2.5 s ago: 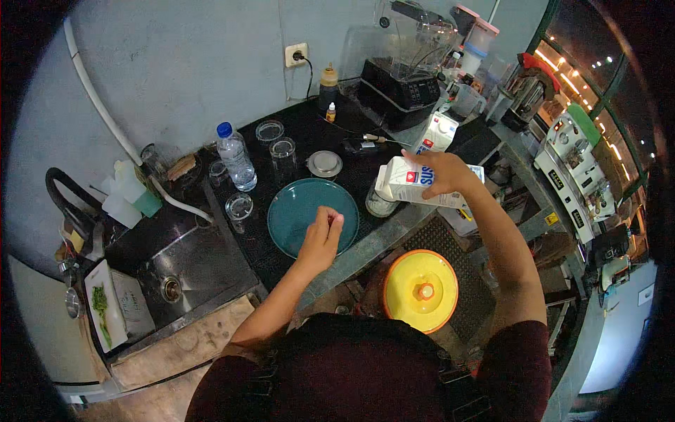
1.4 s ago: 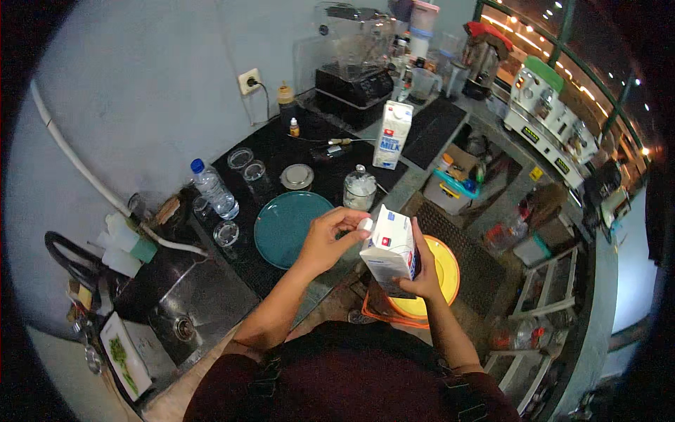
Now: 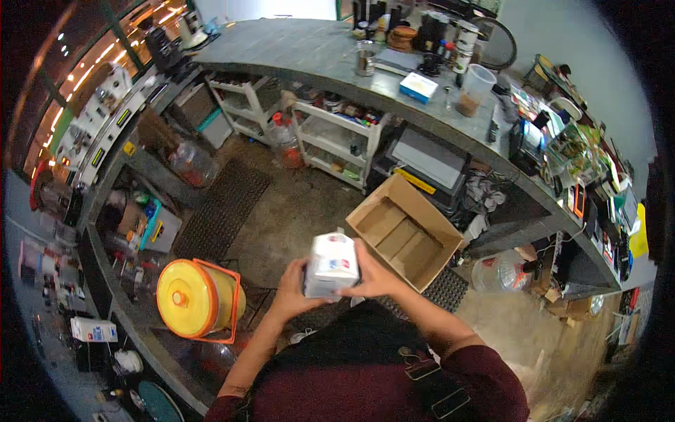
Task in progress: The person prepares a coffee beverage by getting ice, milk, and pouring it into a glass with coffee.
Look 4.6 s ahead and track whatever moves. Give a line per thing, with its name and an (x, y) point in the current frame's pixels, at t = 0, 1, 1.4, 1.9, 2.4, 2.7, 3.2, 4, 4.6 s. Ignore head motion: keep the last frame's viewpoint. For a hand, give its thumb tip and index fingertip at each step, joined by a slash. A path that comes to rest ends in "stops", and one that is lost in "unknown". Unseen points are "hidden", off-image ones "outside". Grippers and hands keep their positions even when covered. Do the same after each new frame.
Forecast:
white milk carton with SUSU lettering: (331, 268) (437, 169) (419, 174) hidden hidden hidden hidden hidden hidden
white Fresh Milk carton: (95, 330) (95, 330) (95, 330) (95, 330) (95, 330) (95, 330) (95, 330) (95, 331) (113, 373)
white screw cap: (76, 329) (76, 329) (76, 329) (76, 329) (76, 329) (76, 329) (76, 329) (83, 325) (112, 374)
left hand: (327, 298)/(305, 257) (399, 170)/(408, 160) (394, 174)/(394, 172) (404, 176)/(406, 171) (331, 228)/(318, 215) (231, 314)/(212, 311) (188, 385)/(175, 381) (194, 402)/(186, 404) (164, 390)/(148, 405)
right hand: (339, 293)/(345, 241) (446, 192)/(454, 169) (424, 176)/(431, 172) (429, 190)/(435, 185) (372, 224)/(371, 212) (263, 275)/(250, 260) (94, 330)/(88, 316) (96, 331)/(80, 318) (118, 382)/(92, 359)

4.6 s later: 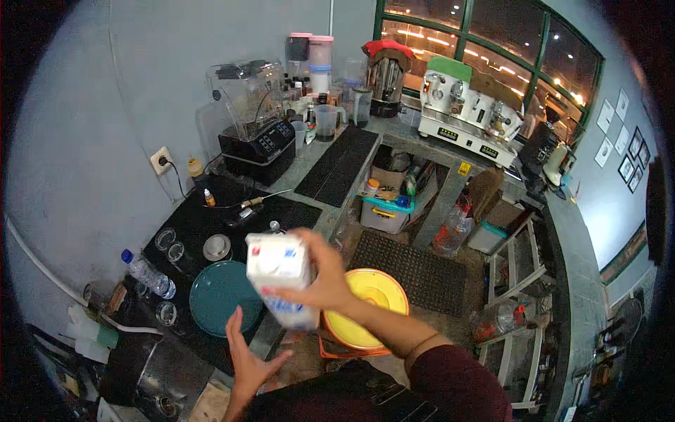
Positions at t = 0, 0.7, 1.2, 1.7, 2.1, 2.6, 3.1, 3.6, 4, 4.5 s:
white Fresh Milk carton: (283, 280) (216, 340) (203, 351) (206, 351) (209, 350) (209, 349) (202, 358) (203, 356) (203, 359) (208, 359)
white screw cap: (249, 231) (193, 343) (185, 353) hidden hidden hidden (173, 357) (162, 330) (208, 343) (212, 340)
left hand: (283, 347)/(241, 315) (233, 370)/(200, 326) (193, 356)/(186, 342) (189, 344)/(181, 333) (190, 337)/(182, 329) (179, 328)/(176, 335) (188, 358)/(180, 337) (171, 333)/(170, 328) (212, 346)/(209, 337) (218, 344)/(211, 329)
right hand: (272, 289)/(289, 235) (208, 366)/(212, 325) (201, 376)/(181, 323) (199, 373)/(181, 321) (198, 370)/(183, 320) (194, 367)/(180, 323) (202, 368)/(186, 323) (198, 353)/(188, 323) (201, 349)/(182, 338) (206, 352)/(186, 334)

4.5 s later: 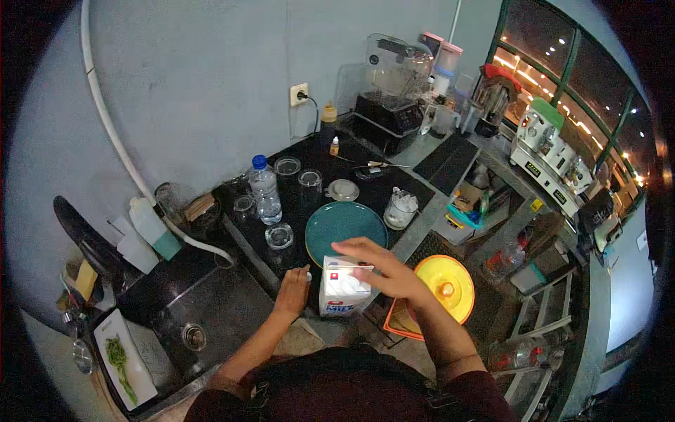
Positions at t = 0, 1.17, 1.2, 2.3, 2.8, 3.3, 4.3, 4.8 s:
left hand: (307, 283)/(308, 265) (352, 303)/(346, 253) (352, 302)/(347, 255) (355, 295)/(346, 259) stops
right hand: (355, 276)/(336, 253) (355, 301)/(354, 289) (354, 302)/(353, 289) (335, 283)/(343, 285) (334, 281)/(342, 285) (338, 295)/(342, 292) (331, 289)/(342, 291) (335, 283)/(345, 290)

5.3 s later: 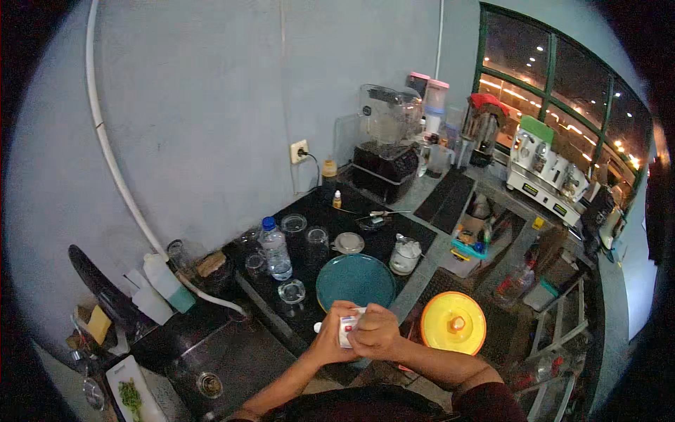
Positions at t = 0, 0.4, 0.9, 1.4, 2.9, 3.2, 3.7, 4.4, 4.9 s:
white Fresh Milk carton: (350, 330) (352, 329) (355, 329) (353, 328) (367, 350) (373, 353) (377, 356) (373, 352) (363, 347)
left hand: (365, 344)/(353, 313) (366, 344)/(354, 312) (369, 346)/(356, 312) (368, 344)/(352, 310) (370, 359)/(383, 318) (374, 362)/(384, 322) (376, 366)/(389, 322) (367, 363)/(380, 321) (358, 349)/(376, 314)
right hand: (349, 341)/(351, 339) (348, 335)/(358, 338) (352, 336)/(360, 338) (351, 329)/(364, 335) (397, 348)/(389, 342) (402, 354)/(396, 347) (407, 357)/(403, 351) (429, 359)/(414, 356) (423, 331)/(422, 322)

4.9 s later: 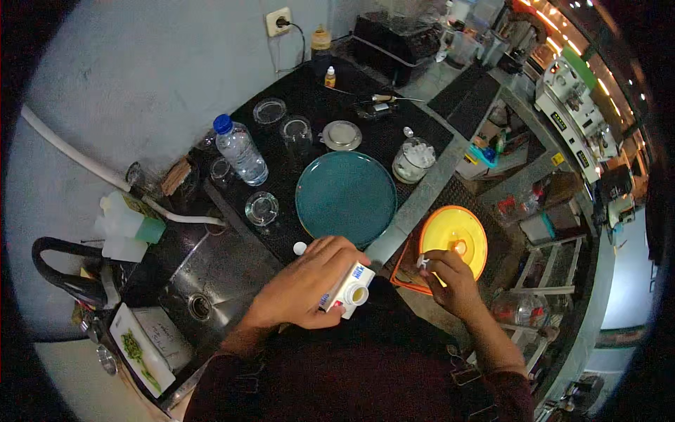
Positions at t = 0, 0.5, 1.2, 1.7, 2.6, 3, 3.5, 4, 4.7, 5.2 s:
white Fresh Milk carton: (347, 289) (330, 276) (330, 268) (330, 268) (330, 268) (330, 268) (336, 265) (339, 274) (443, 243) (478, 178)
white plastic pull-ring seal: (423, 262) (423, 316) (472, 350) hidden hidden hidden hidden hidden hidden hidden
left hand: (338, 307)/(364, 263) (333, 308)/(352, 244) (359, 349)/(360, 330) (394, 359)/(398, 346) (398, 373)/(408, 360) (381, 341)/(377, 332) (358, 292)/(292, 262) (348, 301)/(294, 260) (458, 269)/(444, 163) (303, 266)/(289, 253)
right hand: (422, 277)/(423, 267) (424, 320)/(423, 319) (468, 356)/(472, 357) outside outside (469, 380)/(485, 366) (356, 293)/(364, 232) (359, 303)/(346, 241) (424, 278)/(390, 218) (477, 198)/(478, 165)

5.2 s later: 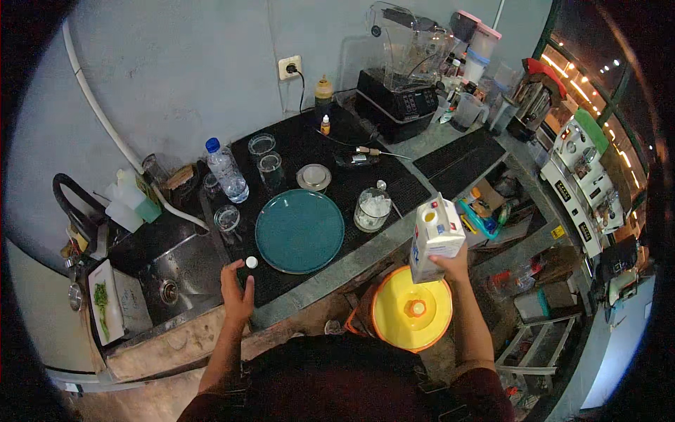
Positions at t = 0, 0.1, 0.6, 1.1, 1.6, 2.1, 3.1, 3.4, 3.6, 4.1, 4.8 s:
white Fresh Milk carton: (436, 238) (434, 235) (422, 226) stops
right hand: (429, 258)/(442, 225) (427, 250)/(439, 222) (418, 234)/(427, 210) (417, 230)/(427, 207) (417, 230)/(429, 206) stops

